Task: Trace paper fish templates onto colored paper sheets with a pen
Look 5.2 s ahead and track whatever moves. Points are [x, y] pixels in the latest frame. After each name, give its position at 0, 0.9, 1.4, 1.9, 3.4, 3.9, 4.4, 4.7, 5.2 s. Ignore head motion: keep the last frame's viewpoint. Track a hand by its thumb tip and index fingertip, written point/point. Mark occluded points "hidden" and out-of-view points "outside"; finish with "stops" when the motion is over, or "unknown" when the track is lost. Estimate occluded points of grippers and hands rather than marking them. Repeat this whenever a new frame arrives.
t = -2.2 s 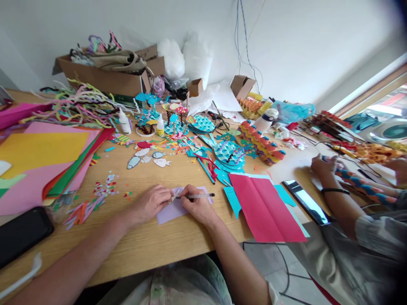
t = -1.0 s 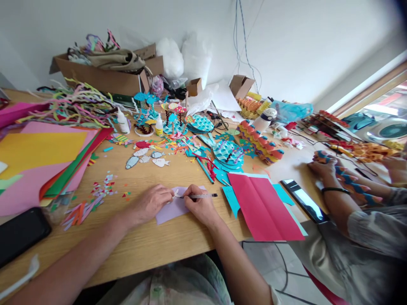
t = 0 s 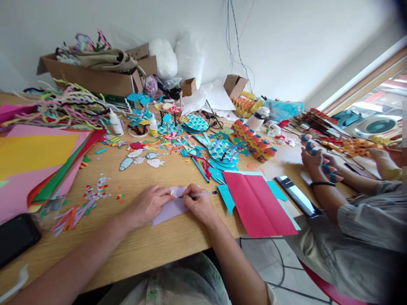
clear pen with black end: [198, 195] [193, 195] [197, 195] [193, 194] [190, 189] [189, 189] [191, 188] [189, 189] [187, 190]
right hand: [187, 197]/[184, 199] [182, 196]/[180, 198] [186, 197]/[184, 198] [183, 196]/[181, 198] [180, 189]/[180, 191] [179, 189]/[179, 191] [180, 189]/[179, 191] [179, 189]/[179, 192] [176, 193]/[174, 195]

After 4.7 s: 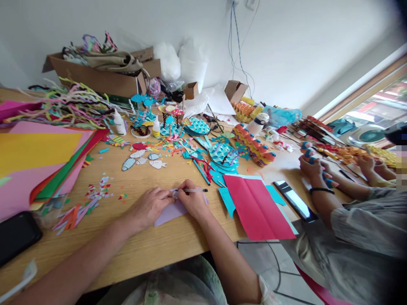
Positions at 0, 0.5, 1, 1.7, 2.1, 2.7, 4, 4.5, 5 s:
clear pen with black end: [191, 191] [189, 192] [191, 191] [187, 193] [181, 191] [184, 191] [178, 189] stops
white paper fish template: [175, 194] [172, 194] [173, 194] [171, 195] [166, 196] [168, 198] [162, 197] stops
left hand: [166, 204]/[177, 201] [164, 207]/[175, 204] [162, 207]/[174, 203] [159, 207]/[170, 206] [157, 208]/[171, 204] [160, 212]/[170, 207] stops
right hand: [181, 191]/[181, 193] [178, 195]/[176, 197] [180, 193]/[179, 194] [176, 195]/[175, 196] [171, 195]/[169, 196] [174, 194]/[173, 195] [169, 195]/[167, 195] stops

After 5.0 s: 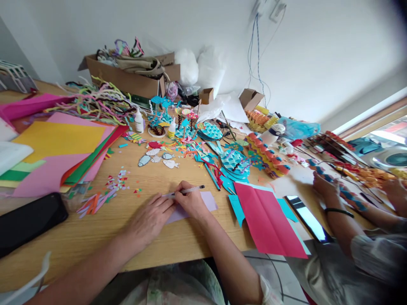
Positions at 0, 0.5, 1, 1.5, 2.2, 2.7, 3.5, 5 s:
clear pen with black end: [188, 191] [188, 191] [185, 191] [184, 191] [186, 190] [184, 192] [180, 193] [181, 199]
left hand: [168, 212]/[179, 206] [168, 214]/[177, 209] [169, 214]/[175, 210] [167, 215]/[176, 209] [164, 216]/[173, 209] [165, 216]/[174, 209] [167, 216]/[172, 212] [167, 218]/[171, 217]
right hand: [178, 195]/[177, 195] [177, 195]/[176, 196] [175, 196]/[174, 197] [173, 197]/[171, 197] [173, 197]/[172, 196] [173, 198]/[171, 198] [169, 200]/[167, 200] [169, 203]/[168, 205]

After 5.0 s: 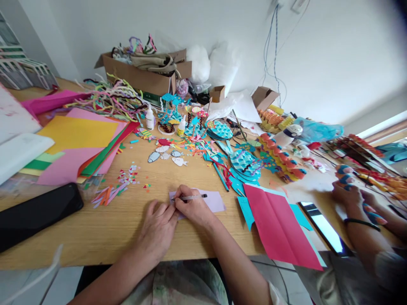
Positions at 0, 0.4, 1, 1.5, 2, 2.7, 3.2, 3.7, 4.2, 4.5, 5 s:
clear pen with black end: [189, 197] [192, 196] [190, 196] [191, 197] [191, 197] [201, 201] [201, 202] [197, 205] [194, 206] [193, 206] [197, 206]
white paper fish template: [174, 199] [175, 199] [175, 199] [175, 200] [175, 200] [180, 197] stops
left hand: [174, 215]/[178, 214] [176, 215]/[179, 209] [174, 216]/[178, 214] [174, 216]/[178, 213] [174, 216]/[178, 214] [174, 214]/[181, 207] [176, 198]/[182, 205] [177, 196]/[180, 203] stops
right hand: [178, 200]/[176, 202] [180, 199]/[177, 200] [178, 200]/[176, 202] [178, 200]/[177, 202] [178, 200]/[177, 202] [188, 195]/[186, 196] [189, 194]/[188, 196] [183, 204]/[180, 205] [179, 205]/[176, 205] [179, 204]/[176, 205] [183, 205]/[179, 206]

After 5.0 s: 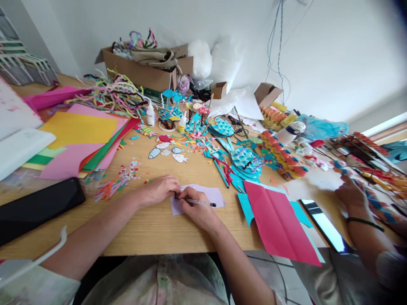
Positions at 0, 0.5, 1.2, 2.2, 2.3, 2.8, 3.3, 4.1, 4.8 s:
clear pen with black end: [196, 202] [202, 201] [194, 201] [201, 200] [198, 201] [198, 201] [216, 197] [202, 203] [207, 201]
white paper fish template: [180, 192] [182, 193] [180, 191] [183, 192] [183, 192] [183, 192] [184, 192] [184, 191] [182, 172]
left hand: [178, 192]/[180, 198] [178, 192]/[180, 198] [178, 192]/[179, 198] [177, 192]/[180, 198] [177, 192]/[179, 198] [177, 192]/[179, 198] [177, 192]/[180, 198] [180, 196]/[185, 190] [174, 176]/[182, 171]
right hand: [183, 201]/[179, 202] [187, 199]/[185, 201] [180, 200]/[176, 201] [189, 200]/[186, 202] [187, 201]/[183, 201] [188, 202]/[185, 202] [202, 188]/[197, 186] [198, 193]/[193, 188] [201, 190]/[199, 185]

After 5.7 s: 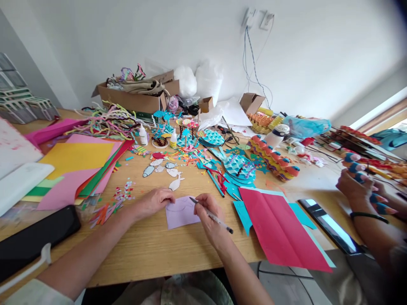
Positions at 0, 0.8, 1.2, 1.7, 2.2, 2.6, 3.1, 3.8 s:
clear pen with black end: [211, 215] [190, 218] [188, 217] [189, 218] [192, 220] [190, 218] stops
right hand: [198, 205]/[195, 202] [180, 213]/[176, 211] [179, 212]/[174, 209] [180, 213]/[175, 211] [182, 215]/[178, 216] [180, 212]/[176, 211] stops

